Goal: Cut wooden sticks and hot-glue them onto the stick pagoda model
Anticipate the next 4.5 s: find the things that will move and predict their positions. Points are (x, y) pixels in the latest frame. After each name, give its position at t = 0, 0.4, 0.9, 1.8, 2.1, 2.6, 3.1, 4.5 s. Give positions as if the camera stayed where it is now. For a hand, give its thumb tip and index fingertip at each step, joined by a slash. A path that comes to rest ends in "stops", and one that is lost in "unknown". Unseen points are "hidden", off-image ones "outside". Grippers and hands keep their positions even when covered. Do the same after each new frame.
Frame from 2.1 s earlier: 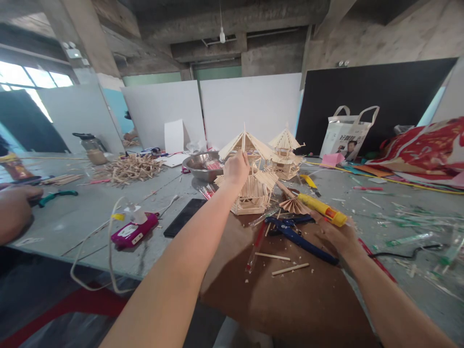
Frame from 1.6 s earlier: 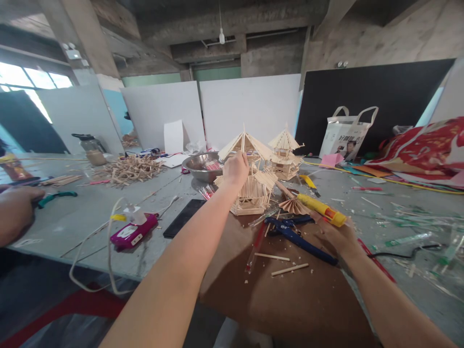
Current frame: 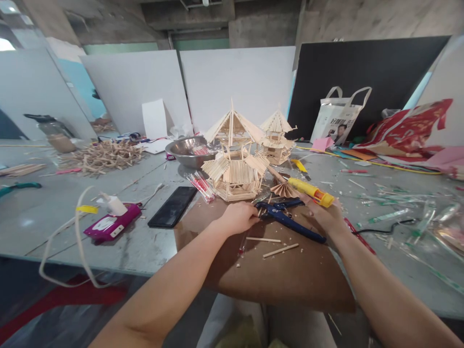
thin wooden stick: hidden hidden hidden hidden hidden hidden (270, 196) (284, 204)
blue-handled cutters: (286, 218) (286, 218) (286, 218) (300, 204) stops
left hand: (258, 220)/(256, 220) (253, 207)/(253, 206) (267, 223)/(263, 214) (284, 208)/(278, 208) (267, 206)/(263, 204) (258, 205)/(259, 205) (259, 207)/(264, 207) (282, 210)/(271, 220)

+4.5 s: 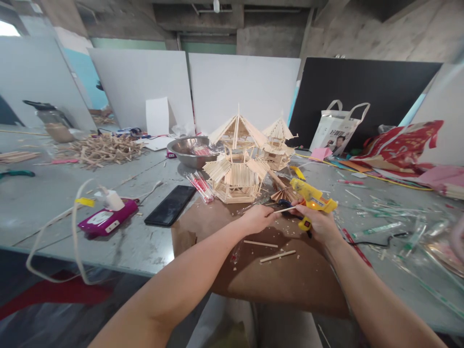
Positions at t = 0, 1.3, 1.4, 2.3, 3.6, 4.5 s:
yellow hot glue gun: (312, 198) (324, 195) stops
thin wooden stick: (283, 210) (271, 174) (256, 162) (232, 138) stops
left hand: (281, 215)/(269, 225) (261, 185)/(263, 190) (251, 175)/(253, 181) (231, 146)/(232, 153) (232, 147)/(238, 151) (233, 144)/(238, 150)
right hand: (298, 206)/(300, 202) (308, 197)/(312, 196) stops

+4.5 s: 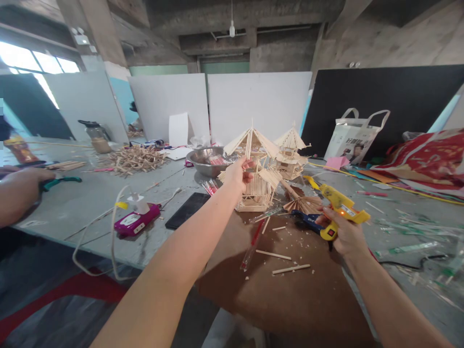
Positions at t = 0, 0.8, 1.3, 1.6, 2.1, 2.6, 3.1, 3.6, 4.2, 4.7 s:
thin wooden stick: (248, 148) (255, 149) (253, 146) (253, 146) (252, 147) (253, 145) (254, 146) (252, 146) (252, 146) (260, 170)
left hand: (247, 155)/(252, 159) (256, 158)/(256, 164) (256, 156)/(259, 159) (256, 157)/(255, 159) (254, 157)/(258, 159) (256, 157)/(258, 159) (255, 157)/(255, 159) (254, 157)/(256, 159) (256, 158)/(258, 159) (261, 175)/(263, 182)

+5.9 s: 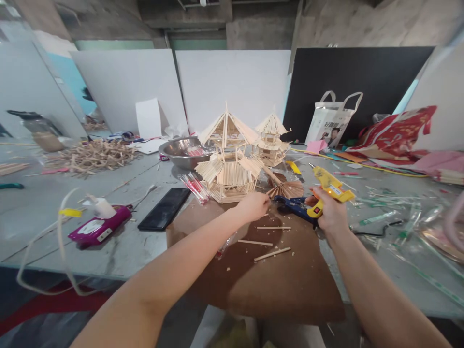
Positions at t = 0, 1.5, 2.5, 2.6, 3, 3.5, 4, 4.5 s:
yellow hot glue gun: (329, 187) (327, 184) (294, 196) (304, 191) (300, 195) (307, 190) (303, 193) (302, 193)
red-printed clear chopstick wrapper: (226, 246) (226, 246) (226, 246) (226, 246) (226, 246) (244, 246) (293, 231) (296, 235)
left hand: (267, 203)/(268, 207) (273, 197)/(270, 196) (248, 206)/(246, 208) (247, 207)/(246, 209) (255, 208)/(251, 206) (253, 199)/(253, 199) (253, 208)/(252, 207) (253, 208)/(250, 209)
right hand: (313, 188)/(317, 188) (313, 186)/(317, 186) (290, 203)/(294, 199) (297, 197)/(303, 194) (297, 199)/(305, 197) (301, 195)/(305, 190) (298, 198)/(298, 190) (298, 198)/(299, 190)

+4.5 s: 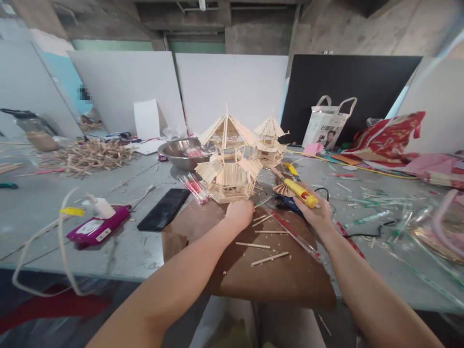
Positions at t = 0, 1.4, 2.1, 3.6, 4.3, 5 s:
yellow hot glue gun: (300, 193) (328, 187) (298, 195) (323, 189) (334, 189) (347, 185)
thin wooden stick: hidden (290, 200) (279, 201) (272, 200) (273, 196) (253, 185)
green-printed clear chopstick wrapper: (263, 201) (295, 197) (281, 201) (282, 198) (287, 194) (305, 233)
left hand: (252, 209)/(249, 209) (271, 214)/(277, 207) (268, 209)/(273, 203) (255, 202)/(256, 206) (249, 199)/(250, 203) (256, 196)/(253, 199)
right hand: (296, 198)/(297, 190) (316, 188)/(317, 183) (290, 201)/(290, 196) (311, 188)/(313, 185) (323, 186)/(325, 184) (336, 185)/(333, 182)

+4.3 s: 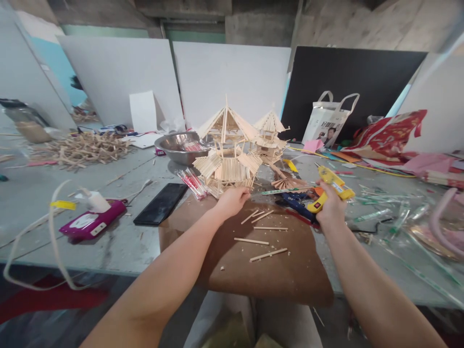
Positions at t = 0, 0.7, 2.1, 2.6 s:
yellow hot glue gun: (334, 186) (348, 182) (320, 186) (319, 186)
thin wooden stick: (272, 192) (252, 181) (217, 137) (219, 136)
green-printed clear chopstick wrapper: (286, 190) (303, 230) stops
left hand: (248, 195)/(248, 199) (255, 192)/(252, 195) (217, 161)/(223, 158) (219, 157)/(223, 152)
right hand: (323, 183)/(325, 181) (336, 181)/(333, 178) (313, 189)/(311, 186) (313, 189)/(310, 186)

